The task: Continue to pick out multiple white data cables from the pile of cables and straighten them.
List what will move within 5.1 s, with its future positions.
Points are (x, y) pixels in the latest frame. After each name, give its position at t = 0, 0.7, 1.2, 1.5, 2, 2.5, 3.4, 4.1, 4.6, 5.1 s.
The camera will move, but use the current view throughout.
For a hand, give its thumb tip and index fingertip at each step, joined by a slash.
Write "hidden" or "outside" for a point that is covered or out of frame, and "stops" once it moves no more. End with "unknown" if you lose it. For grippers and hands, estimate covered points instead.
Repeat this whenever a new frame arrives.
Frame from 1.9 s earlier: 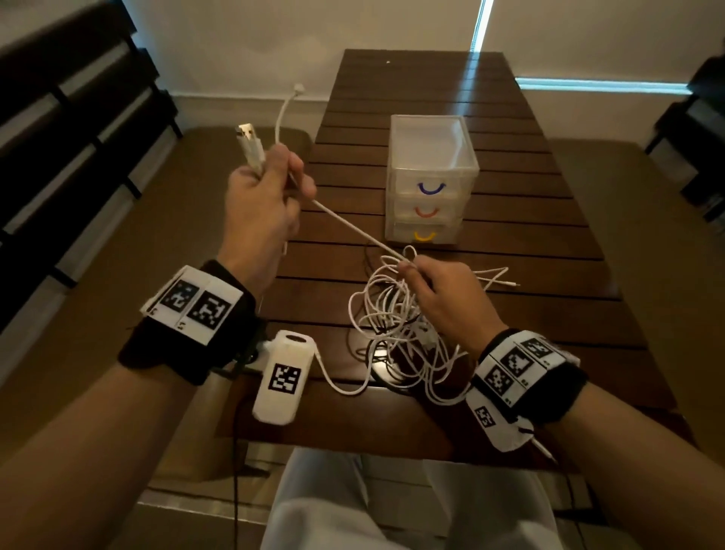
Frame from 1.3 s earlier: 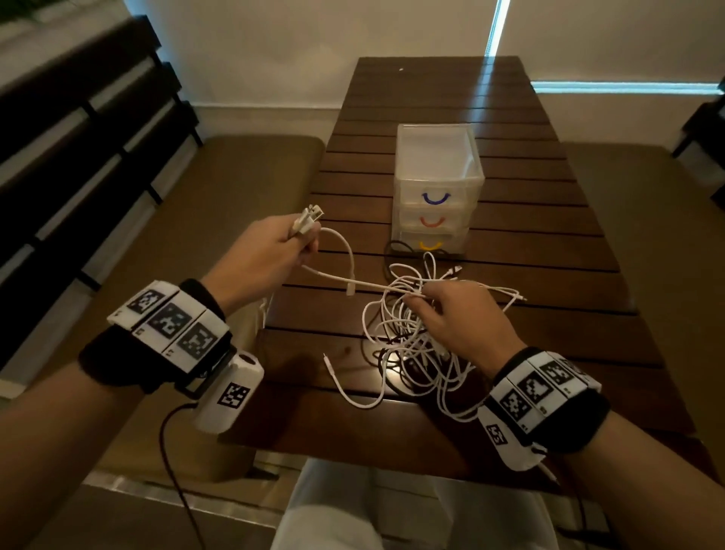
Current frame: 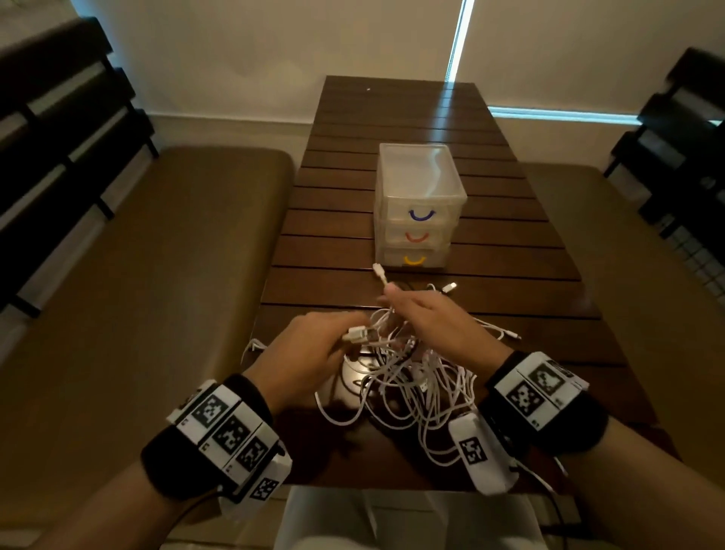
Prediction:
bunch of white USB cables: (357, 336) (284, 306) (252, 287) (166, 253) (327, 292) (347, 300) (330, 286) (222, 250) (326, 290) (378, 341)
tangled pile of cables: (413, 380) (436, 346) (436, 346) (436, 346) (414, 363) (435, 350) (430, 355) (440, 374) (425, 336) (403, 366)
left hand: (357, 337)/(378, 345) (309, 289)/(351, 294) (270, 259)/(333, 286) (173, 224)/(238, 253) (345, 275)/(364, 325) (375, 292)/(383, 318) (360, 280)/(349, 324) (246, 236)/(269, 261) (346, 282)/(367, 299) (377, 342)/(383, 335)
right hand: (383, 287)/(377, 319) (324, 330)/(310, 320) (352, 336)/(350, 337) (398, 326)/(407, 276) (424, 315)/(425, 310) (458, 239)/(457, 228) (392, 331)/(406, 332) (408, 315)/(417, 325) (415, 249)/(408, 254) (391, 343)/(391, 332)

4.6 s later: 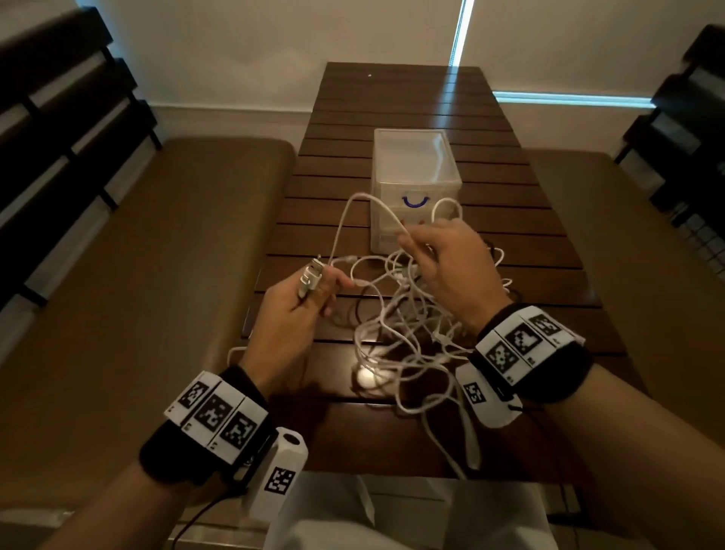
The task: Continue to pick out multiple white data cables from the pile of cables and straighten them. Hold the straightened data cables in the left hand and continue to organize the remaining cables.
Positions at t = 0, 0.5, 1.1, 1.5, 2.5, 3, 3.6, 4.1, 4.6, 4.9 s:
bunch of white USB cables: (312, 277) (368, 329) (275, 247) (226, 250) (344, 278) (244, 235) (154, 278) (196, 258) (237, 260) (239, 265)
tangled pile of cables: (410, 323) (392, 354) (395, 342) (392, 342) (393, 346) (418, 349) (436, 327) stops
left hand: (330, 268)/(352, 286) (366, 331)/(373, 324) (302, 233)/(316, 260) (251, 234)/(271, 253) (338, 277)/(366, 270) (261, 232)/(273, 214) (142, 281)/(174, 269) (210, 242)/(257, 245) (257, 247)/(283, 233) (276, 262)/(261, 196)
right hand: (402, 236)/(397, 241) (381, 331)/(382, 321) (402, 315)/(413, 300) (403, 320)/(407, 305) (403, 332)/(405, 303) (435, 298)/(419, 284) (303, 329)/(293, 323) (195, 335)/(208, 308) (229, 309)/(214, 307) (255, 294)/(231, 301)

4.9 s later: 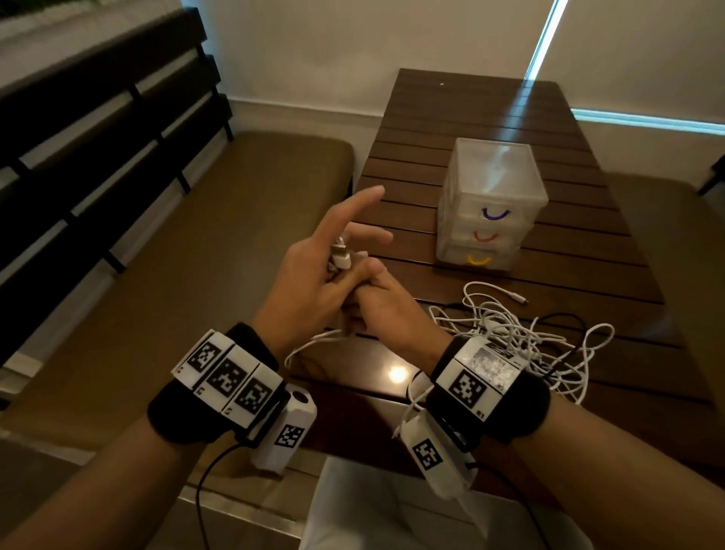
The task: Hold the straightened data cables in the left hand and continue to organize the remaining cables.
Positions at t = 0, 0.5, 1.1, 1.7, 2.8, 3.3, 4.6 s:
bunch of white USB cables: (341, 256) (358, 270) (354, 268) (327, 250) (447, 284) (430, 275) (454, 318)
tangled pile of cables: (515, 342) (515, 342) (515, 342) (515, 342) (516, 356) (508, 366) (490, 379)
left hand: (377, 258)/(375, 194) (365, 232)/(391, 210) (398, 263)/(415, 270) (380, 236)/(407, 261) (475, 267)/(493, 307) (464, 256)/(490, 276) (457, 316)/(448, 339)
right hand: (346, 286)/(327, 289) (348, 288)/(356, 312) (358, 305)/(347, 321) (355, 295)/(344, 309) (519, 256)/(517, 265) (460, 275)/(441, 253) (449, 328)/(452, 323)

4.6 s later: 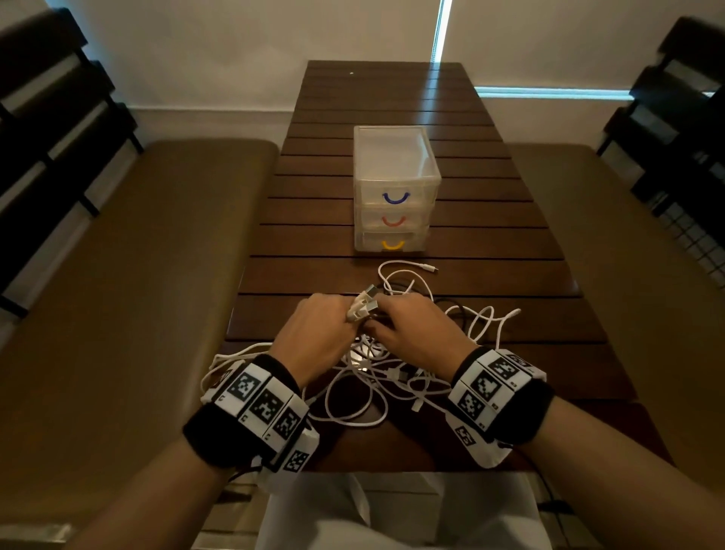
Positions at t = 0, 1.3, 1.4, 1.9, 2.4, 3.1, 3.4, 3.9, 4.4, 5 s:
bunch of white USB cables: (361, 307) (284, 269) (340, 298) (297, 270) (202, 230) (360, 305) (292, 253) (256, 267) (340, 298) (246, 245)
tangled pile of cables: (391, 363) (383, 355) (383, 355) (386, 353) (405, 319) (394, 349) (401, 338) (399, 340) (397, 353) (392, 326)
left hand: (362, 305)/(358, 329) (286, 258)/(303, 229) (342, 289)/(367, 261) (295, 274)/(309, 286) (227, 213)/(246, 225) (350, 306)/(372, 279) (297, 247)/(307, 265) (259, 260)/(244, 206) (333, 291)/(332, 299) (241, 248)/(263, 260)
right hand: (358, 319)/(363, 313) (372, 313)/(387, 323) (366, 303)/(377, 313) (384, 311)/(395, 322) (417, 244)/(416, 255) (370, 299)/(359, 291) (373, 285)/(383, 298) (359, 265)/(369, 287) (349, 299)/(365, 305) (366, 265)/(381, 284)

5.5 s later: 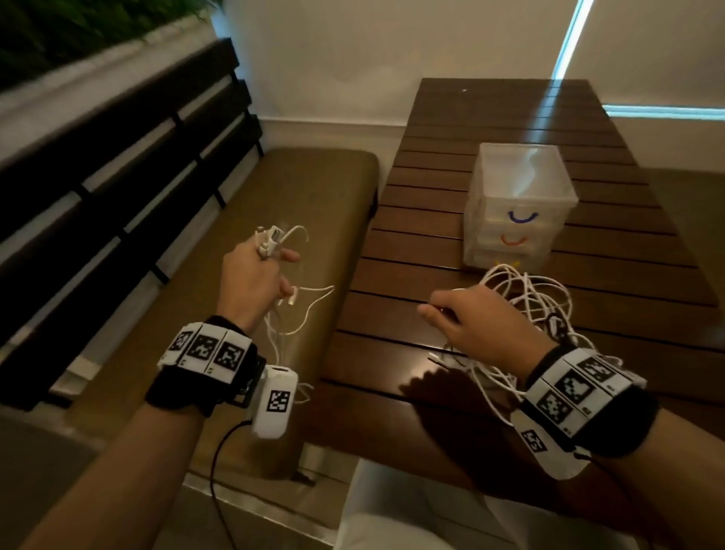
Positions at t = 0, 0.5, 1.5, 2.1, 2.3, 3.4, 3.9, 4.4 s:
bunch of white USB cables: (270, 243) (297, 262) (409, 287) (432, 297) (428, 293) (462, 311) (367, 237) (451, 302)
tangled pile of cables: (527, 323) (516, 318) (555, 325) (555, 327) (555, 327) (550, 321) (537, 334) (544, 334)
left hand: (272, 251)/(295, 249) (314, 250)/(333, 258) (428, 268)/(448, 287) (464, 280)/(486, 303) (455, 278)/(473, 298) (476, 314)/(475, 333) (389, 225)/(409, 249) (464, 296)/(477, 297)
right hand: (418, 306)/(442, 326) (443, 328)/(436, 326) (469, 295)/(471, 302) (453, 310)/(440, 302) (446, 316)/(440, 300) (473, 309)/(481, 332) (494, 297)/(493, 321) (470, 300)/(469, 328)

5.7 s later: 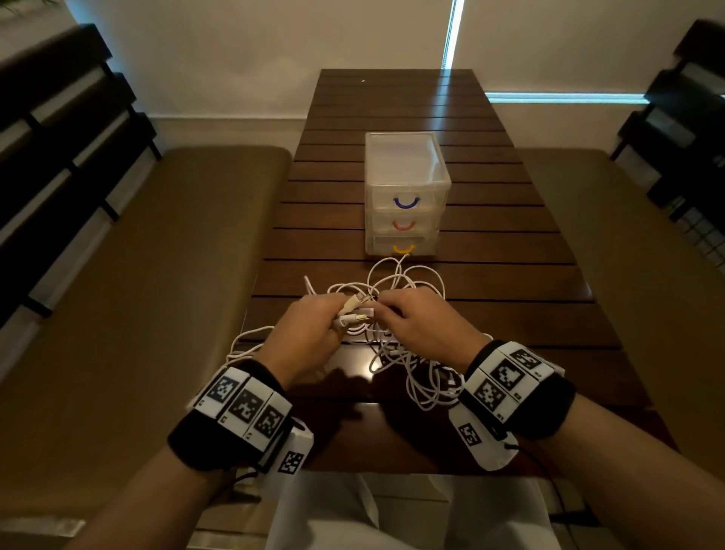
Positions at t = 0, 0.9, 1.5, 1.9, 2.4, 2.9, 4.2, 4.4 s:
bunch of white USB cables: (355, 312) (346, 306) (271, 267) (187, 238) (276, 273) (261, 268) (281, 293) (212, 275)
tangled pile of cables: (410, 342) (404, 343) (397, 332) (376, 298) (372, 326) (361, 307) (366, 342) (373, 324)
left hand: (352, 315)/(364, 325) (345, 308)/(360, 320) (282, 266)/(301, 272) (217, 225)/(231, 231) (283, 273)/(304, 279) (259, 268)/(283, 273) (272, 300)/(285, 316) (208, 278)/(230, 290)
right hand: (366, 300)/(379, 325) (361, 297)/(367, 318) (373, 299)/(386, 307) (363, 292)/(393, 279) (369, 320)/(371, 307) (385, 282)/(387, 287) (310, 288)/(314, 285) (297, 300)/(298, 304)

